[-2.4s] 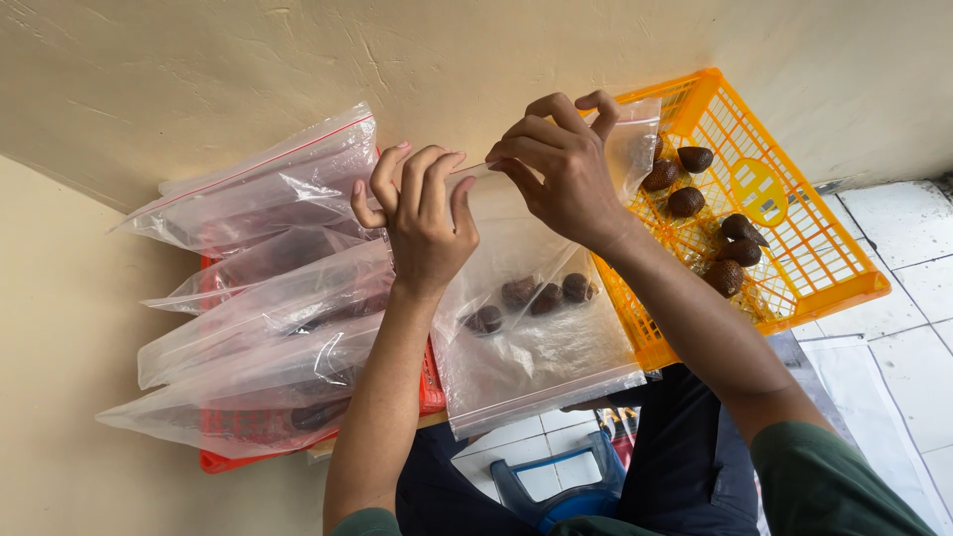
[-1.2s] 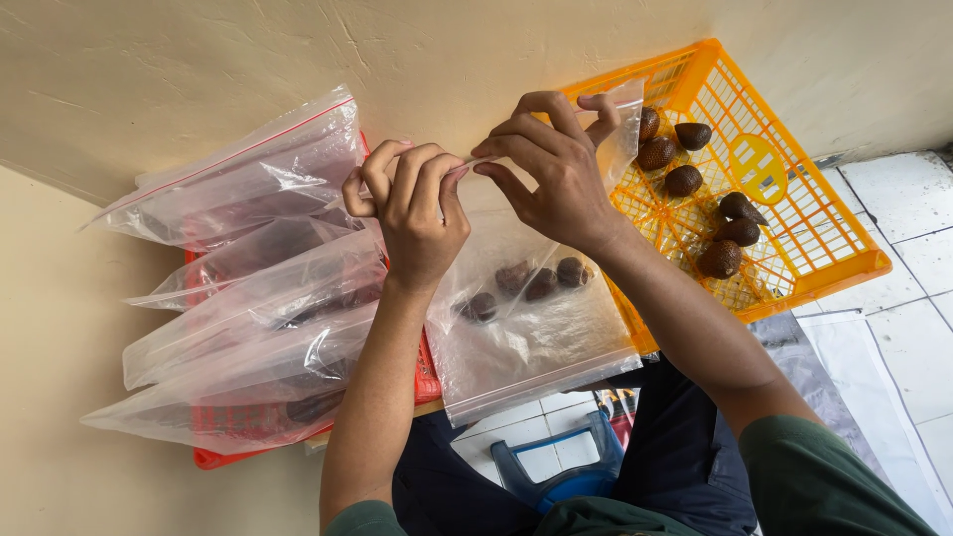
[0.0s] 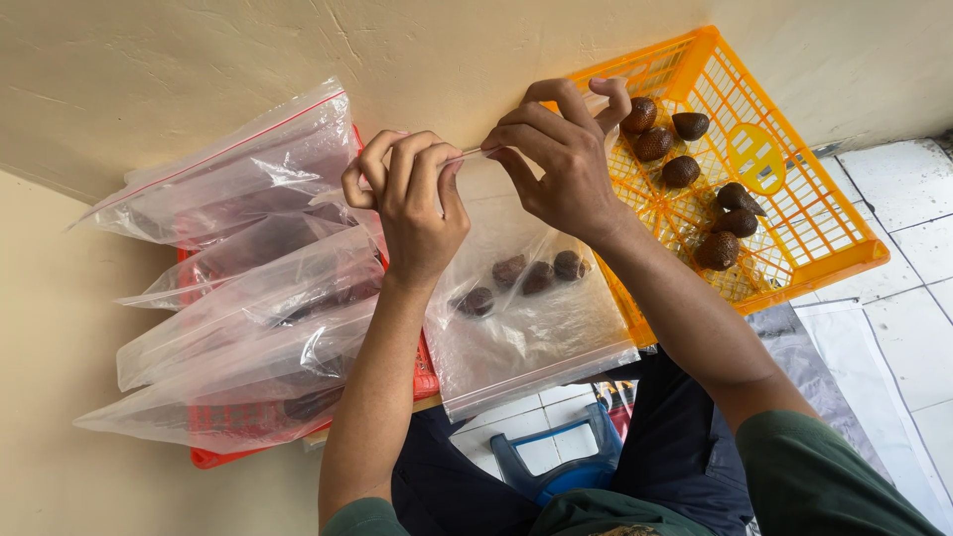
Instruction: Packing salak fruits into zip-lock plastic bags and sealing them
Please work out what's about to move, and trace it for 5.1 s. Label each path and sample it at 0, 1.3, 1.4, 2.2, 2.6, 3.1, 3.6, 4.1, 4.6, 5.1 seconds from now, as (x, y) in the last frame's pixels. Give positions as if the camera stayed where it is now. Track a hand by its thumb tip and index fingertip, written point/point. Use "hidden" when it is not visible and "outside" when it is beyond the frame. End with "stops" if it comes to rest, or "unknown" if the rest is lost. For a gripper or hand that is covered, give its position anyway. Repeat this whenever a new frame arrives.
left hand: (443, 155)/(459, 160) (459, 155)/(469, 155) (461, 153)/(471, 160) (440, 158)/(466, 167) (443, 159)/(472, 167) (466, 158)/(472, 168) (470, 154)/(477, 170) (477, 161)/(480, 170) (468, 163)/(476, 174) (476, 167)/(483, 169)
right hand: (487, 133)/(489, 147) (486, 137)/(490, 150) (487, 137)/(488, 152) (486, 144)/(491, 150) (481, 158)/(490, 158) (486, 148)/(494, 155) (486, 150)/(492, 157) (490, 160)/(497, 165) (490, 171)/(495, 161) (496, 165)/(502, 169)

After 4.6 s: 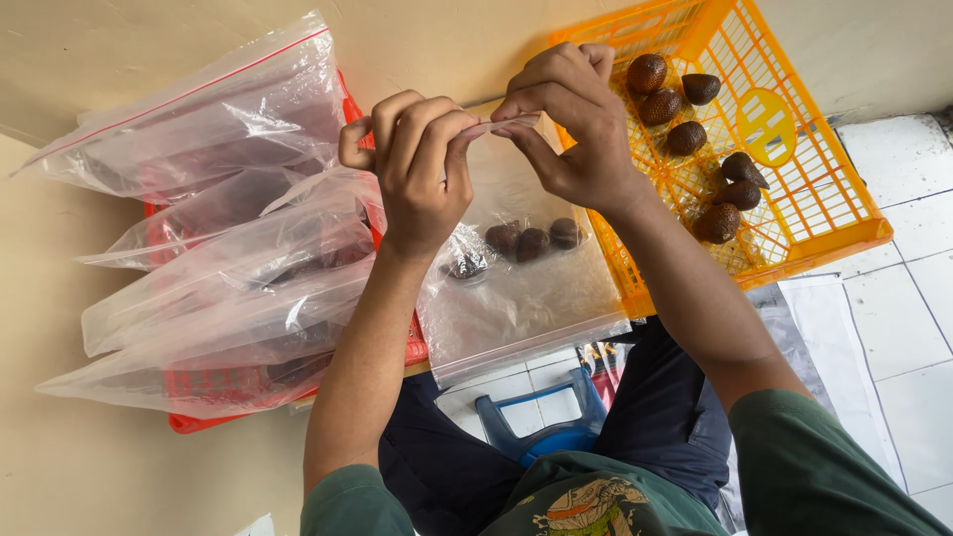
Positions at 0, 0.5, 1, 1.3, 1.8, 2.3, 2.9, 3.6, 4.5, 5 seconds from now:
left hand: (467, 116)/(475, 130) (476, 121)/(483, 124) (489, 116)/(494, 118) (469, 112)/(489, 127) (482, 108)/(494, 113) (489, 107)/(491, 114) (479, 99)/(481, 107) (435, 102)/(470, 118) (469, 101)/(476, 106) (471, 101)/(476, 103)
right hand: (492, 127)/(496, 116) (499, 120)/(505, 125) (506, 123)/(508, 124) (499, 124)/(501, 123) (502, 112)/(508, 115) (517, 97)/(511, 107) (522, 79)/(524, 96) (515, 83)/(515, 90) (509, 85)/(504, 96) (497, 92)/(496, 103)

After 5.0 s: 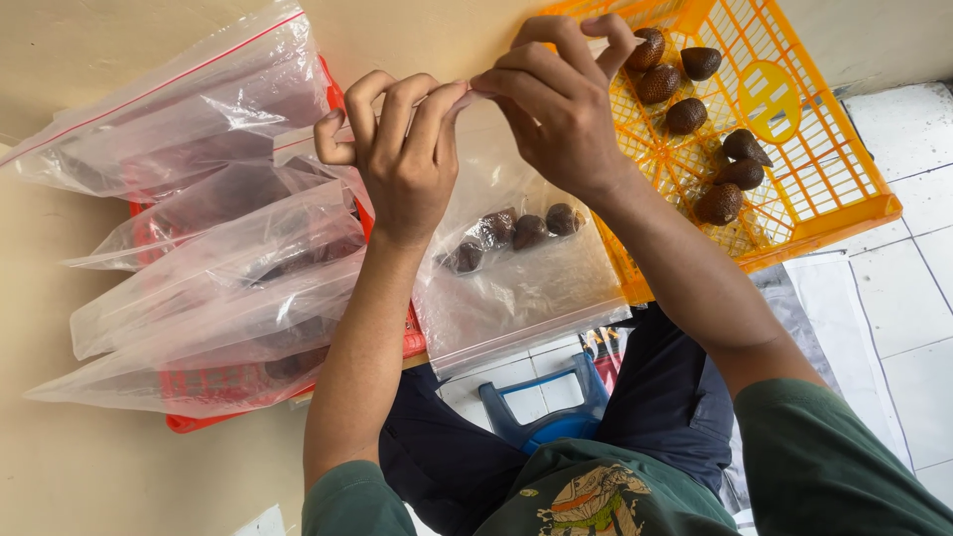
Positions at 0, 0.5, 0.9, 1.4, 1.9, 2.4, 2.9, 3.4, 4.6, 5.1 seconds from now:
zip-lock bag with salak fruits: (491, 167) (489, 169) (487, 170) (496, 170) (493, 171) (491, 171) (490, 173) (500, 154) (476, 183) (481, 193)
left hand: (453, 86)/(458, 88) (457, 81)/(462, 97) (424, 82)/(456, 101) (413, 84)/(448, 100) (402, 83)/(446, 98) (432, 84)/(457, 98) (458, 104)/(461, 106) (299, 77)/(302, 95) (309, 168)/(301, 155) (306, 169)/(305, 169)
right hand: (479, 75)/(479, 87) (473, 80)/(480, 91) (467, 92)/(468, 90) (471, 99)/(467, 87) (478, 94)/(473, 75) (473, 96)/(476, 93) (476, 96)/(471, 104) (662, 48)/outside (655, 83)/(652, 58) (656, 82)/(655, 82)

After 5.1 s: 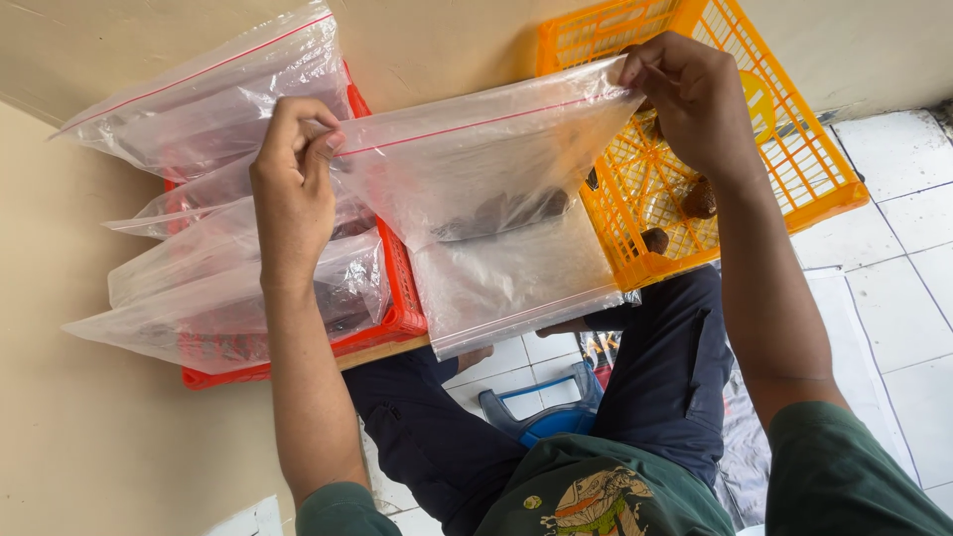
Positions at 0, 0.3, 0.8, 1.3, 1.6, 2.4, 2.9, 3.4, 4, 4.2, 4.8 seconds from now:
zip-lock bag with salak fruits: (479, 161) (479, 165) (479, 180) (485, 179) (487, 188) (487, 195) (486, 190) (386, 48) (202, 146) (226, 158) (237, 147)
left hand: (329, 134)/(329, 131) (386, 186)/(358, 154) (367, 157)/(350, 150) (404, 206)/(383, 173) (385, 178)/(381, 188) (396, 198)/(395, 202) (390, 182)/(399, 184) outside (8, 118)/(24, 116) (77, 140)/(65, 129) (234, 141)/(175, 115)
right hand: (633, 68)/(631, 67) (610, 121)/(610, 79) (614, 109)/(621, 93) (603, 135)/(602, 113) (605, 123)/(605, 121) (591, 142)/(592, 130) (592, 143)/(585, 123) outside (302, 85)/(289, 77) (306, 112)/(302, 98) (415, 150)/(405, 119)

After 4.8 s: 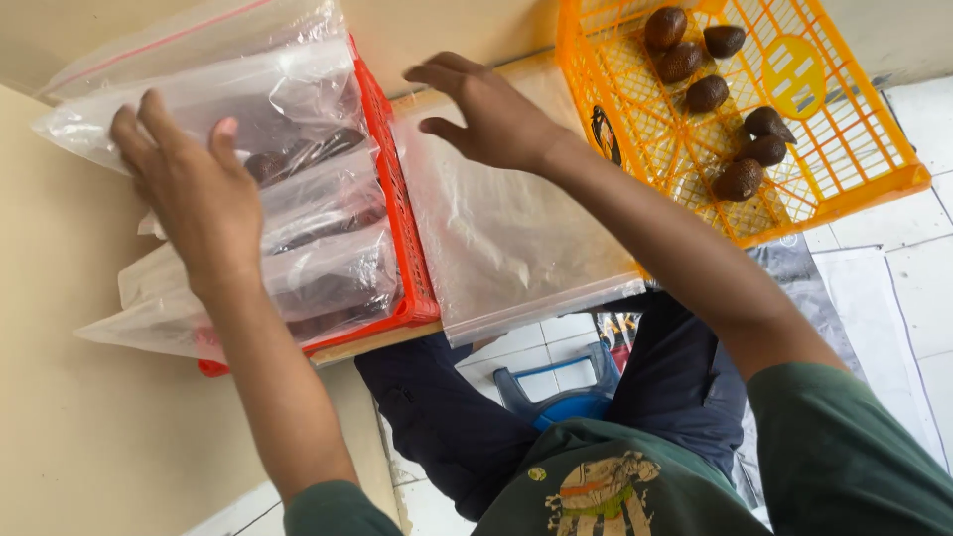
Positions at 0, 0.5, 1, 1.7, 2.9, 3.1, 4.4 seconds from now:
empty clear zip-lock bag: (509, 211) (511, 193) (509, 192) (515, 210) (518, 195) (515, 180) (505, 146)
left hand: (232, 122)/(168, 95) (524, 321)/(516, 294) (512, 312)/(512, 301) (481, 249)/(494, 228) (419, 228)/(443, 166) (402, 226)/(424, 149) (399, 142)/(382, 87)
right hand: (423, 128)/(412, 94) (590, 299)/(577, 278) (578, 289)/(585, 289) (596, 207)/(587, 196) (615, 156)/(620, 140) (639, 163)/(620, 136) (620, 86)/(595, 20)

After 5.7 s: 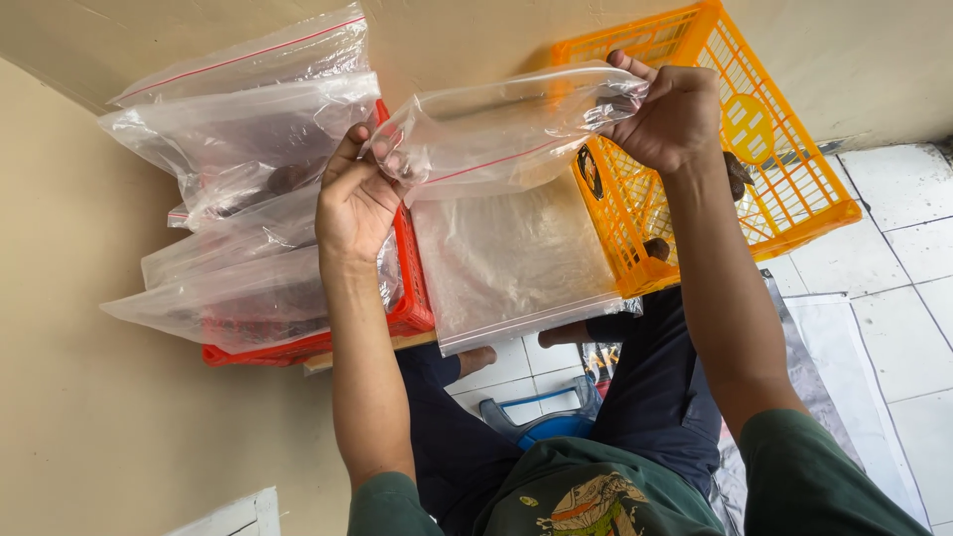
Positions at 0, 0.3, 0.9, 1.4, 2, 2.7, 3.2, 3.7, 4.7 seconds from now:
empty clear zip-lock bag: (499, 141) (499, 148) (494, 155) (498, 161) (496, 150) (486, 147) (478, 146) (510, 137) (494, 155)
left hand: (376, 162)/(363, 134) (381, 176)/(343, 150) (372, 172)/(335, 142) (392, 163)/(346, 130) (397, 175)/(373, 139) (369, 174)/(362, 148) (353, 177)/(349, 145) (396, 183)/(433, 187) (421, 193)/(411, 134)
right hand: (648, 91)/(615, 61) (648, 100)/(629, 71) (632, 112)/(633, 88) (635, 117)/(635, 91) (598, 124)/(608, 81) (618, 121)/(613, 117) (598, 120)/(583, 137) (626, 93)/(597, 90) (603, 135)/(578, 94)

